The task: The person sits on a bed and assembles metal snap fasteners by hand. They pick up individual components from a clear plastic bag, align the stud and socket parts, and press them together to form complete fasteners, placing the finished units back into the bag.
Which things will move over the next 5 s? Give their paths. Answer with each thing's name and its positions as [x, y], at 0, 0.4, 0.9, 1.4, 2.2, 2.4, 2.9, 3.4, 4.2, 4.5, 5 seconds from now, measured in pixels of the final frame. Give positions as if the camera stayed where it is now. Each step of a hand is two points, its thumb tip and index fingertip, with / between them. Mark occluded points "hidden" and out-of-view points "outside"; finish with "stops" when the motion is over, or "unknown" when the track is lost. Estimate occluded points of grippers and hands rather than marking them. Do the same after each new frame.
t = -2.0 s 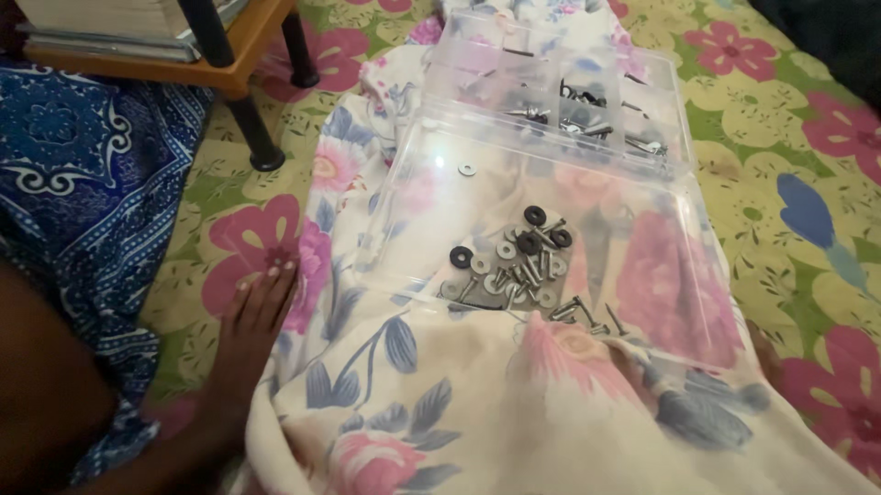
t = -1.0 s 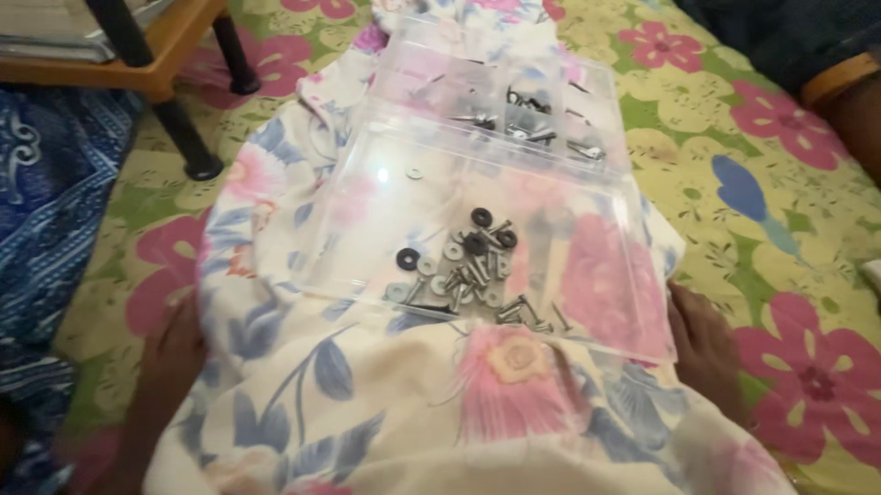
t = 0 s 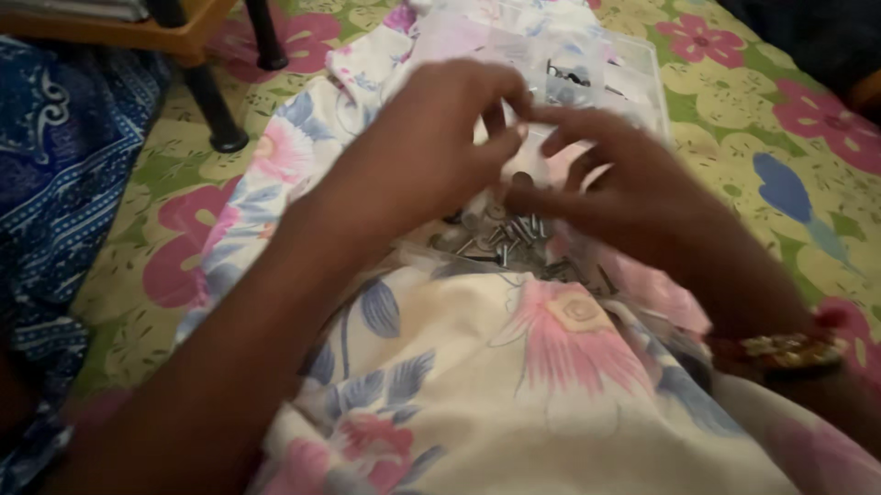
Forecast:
black washer: [517, 213] [517, 213] [517, 213] [517, 213] [544, 152] [519, 153] [507, 162] [499, 120] [497, 136] [495, 135] [495, 176]
black washer: [522, 180] [522, 180] [522, 180] [523, 211] [539, 119] [514, 130] [507, 133] [503, 93] [503, 104] [505, 97] [495, 92]
left hand: [517, 131]/[518, 111] [475, 185]/[487, 172] [474, 169]/[491, 167] [485, 169]/[498, 165] [520, 115]/[518, 100] [521, 108]/[518, 102] [507, 112]/[506, 107] [502, 87]/[501, 94] [499, 98]/[503, 85] [499, 95]/[502, 85] [490, 88]/[488, 85]
right hand: [524, 187]/[533, 125] [494, 214]/[498, 180] [498, 251]/[486, 218] [523, 227]/[507, 207] [562, 117]/[539, 107] [540, 117]/[523, 106] [525, 125]/[512, 116] [516, 86]/[508, 82] [518, 102]/[510, 84] [518, 97]/[512, 80] [507, 92]/[505, 77]

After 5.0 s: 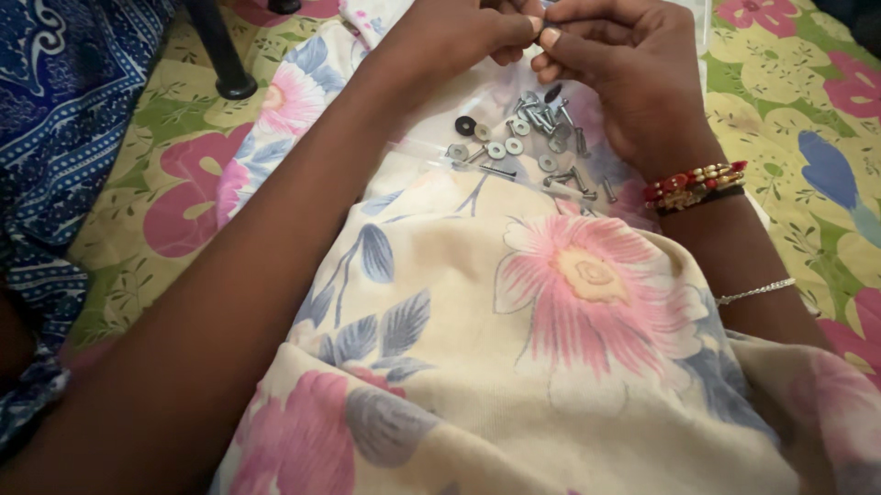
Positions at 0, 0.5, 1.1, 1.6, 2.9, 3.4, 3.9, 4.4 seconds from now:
black washer: [541, 30] [529, 28] [511, 19] [512, 18] hidden hidden hidden hidden
left hand: [534, 30]/[531, 28] [521, 30]/[516, 26] [506, 16]/[504, 19] [504, 19]/[504, 22] [518, 26]/[514, 28] stops
right hand: [554, 33]/[553, 15] [547, 33]/[542, 12] [562, 26]/[543, 22] outside/[544, 34] [535, 39]/[535, 16] [566, 1]/[541, 21] outside outside/[563, 5]

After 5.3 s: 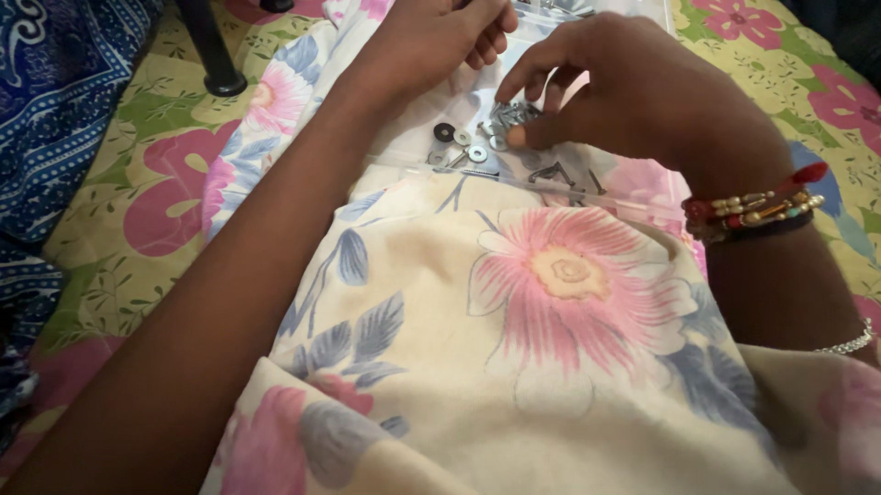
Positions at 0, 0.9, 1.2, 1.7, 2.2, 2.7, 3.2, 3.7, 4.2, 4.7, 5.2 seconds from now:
small metal screw: [596, 183] [596, 183] [596, 183] [596, 183] [596, 183] [596, 183] [596, 183] [628, 192] [620, 192] [557, 112] hidden
left hand: outside/[504, 36] outside/[500, 28] outside/[490, 13] outside/[464, 22] outside/[457, 12] outside/[457, 27] unknown
right hand: [511, 144]/[504, 100] [550, 48]/[548, 2] [648, 150]/[633, 142] [641, 159]/[571, 116] [626, 161]/[563, 141] [586, 170]/[528, 154] [627, 134]/[597, 112] [650, 202]/[649, 188] [648, 195]/[643, 186] [580, 108]/[577, 97] [531, 159]/[513, 139]

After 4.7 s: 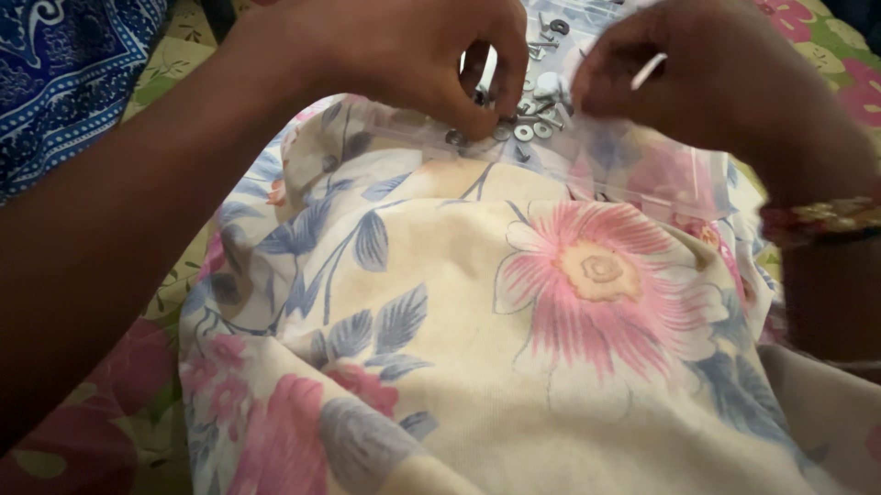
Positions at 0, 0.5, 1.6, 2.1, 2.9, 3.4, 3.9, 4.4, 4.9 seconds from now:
left hand: [485, 130]/[497, 105] [470, 123]/[486, 100] [429, 148]/[459, 143] [438, 155]/[453, 138] [436, 152]/[455, 134] [465, 132]/[473, 115] [510, 65]/[516, 50] [491, 22]/[480, 18] [472, 78]/[500, 23]
right hand: [592, 102]/[589, 91] [542, 153]/[523, 133] [551, 157]/[529, 148] [552, 160]/[530, 147] [553, 154]/[536, 139] [551, 145]/[535, 132] [558, 87]/[542, 68] [542, 154]/[503, 133] [569, 115]/[550, 99]

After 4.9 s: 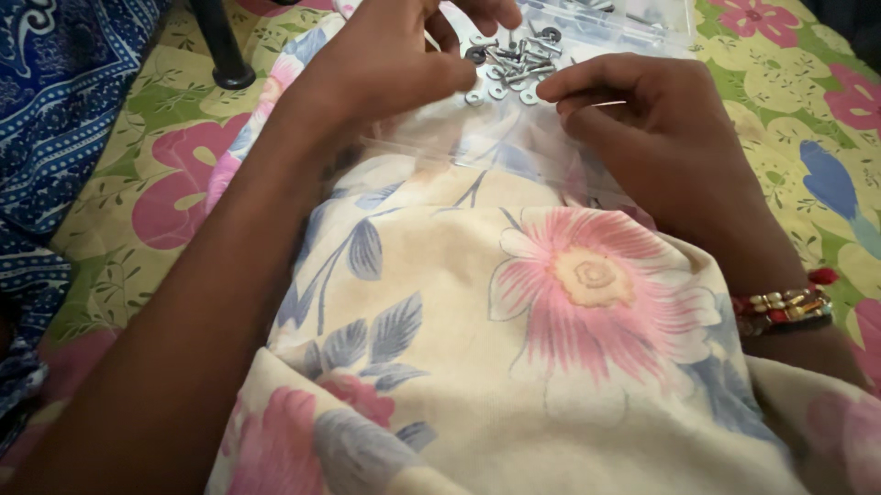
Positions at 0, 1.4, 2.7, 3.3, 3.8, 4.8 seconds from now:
black washer: [475, 55] [484, 60] [485, 51] [568, 29] [556, 41] [553, 53]
left hand: [471, 77]/[499, 21] [480, 66]/[474, 49] [484, 64]/[473, 45] [562, 20]/[544, 29] [540, 49]/[539, 28] [555, 80]/[550, 47]
right hand: [568, 114]/[549, 98] [573, 119]/[549, 109] [578, 120]/[556, 113] [582, 65]/[573, 34] [565, 82]/[550, 70] [591, 65]/[566, 48]

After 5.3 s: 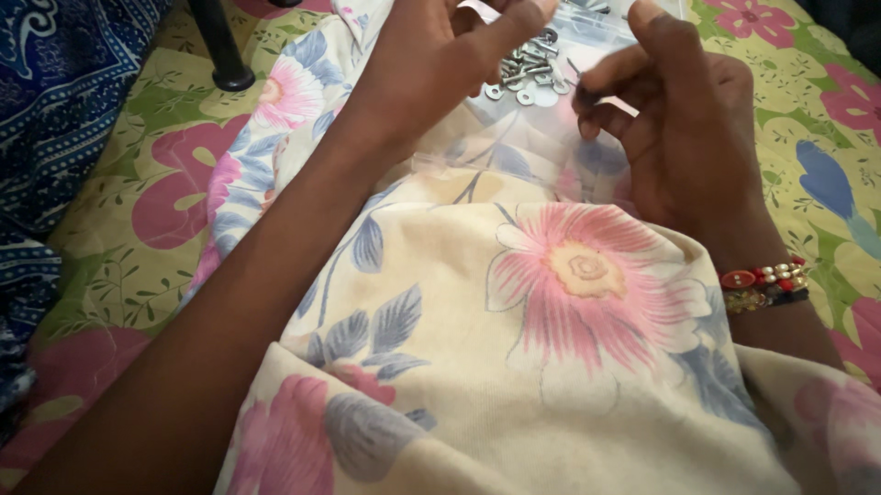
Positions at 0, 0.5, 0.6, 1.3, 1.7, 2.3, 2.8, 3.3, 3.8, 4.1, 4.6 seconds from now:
silver screw: hidden hidden hidden [533, 65] [533, 65] [527, 61] [548, 42] [549, 45] hidden hidden hidden
left hand: [543, 11]/[525, 23] outside/[478, 16] [483, 8]/[482, 13] [484, 34]/[485, 13] [484, 35]/[489, 15] [486, 35]/[492, 19] [536, 37]/[532, 11] [554, 63]/[555, 30] [555, 70]/[552, 27] [553, 66]/[553, 27] [548, 61]/[544, 37]
right hand: [655, 20]/[614, 67] [642, 29]/[612, 8] [636, 35]/[609, 25] [564, 90]/[575, 50] [520, 86]/[549, 30] [540, 65]/[556, 59] [554, 35]/[556, 38] [561, 35]/[544, 44] [566, 29]/[545, 46] [565, 34]/[544, 50] [563, 38]/[543, 67]

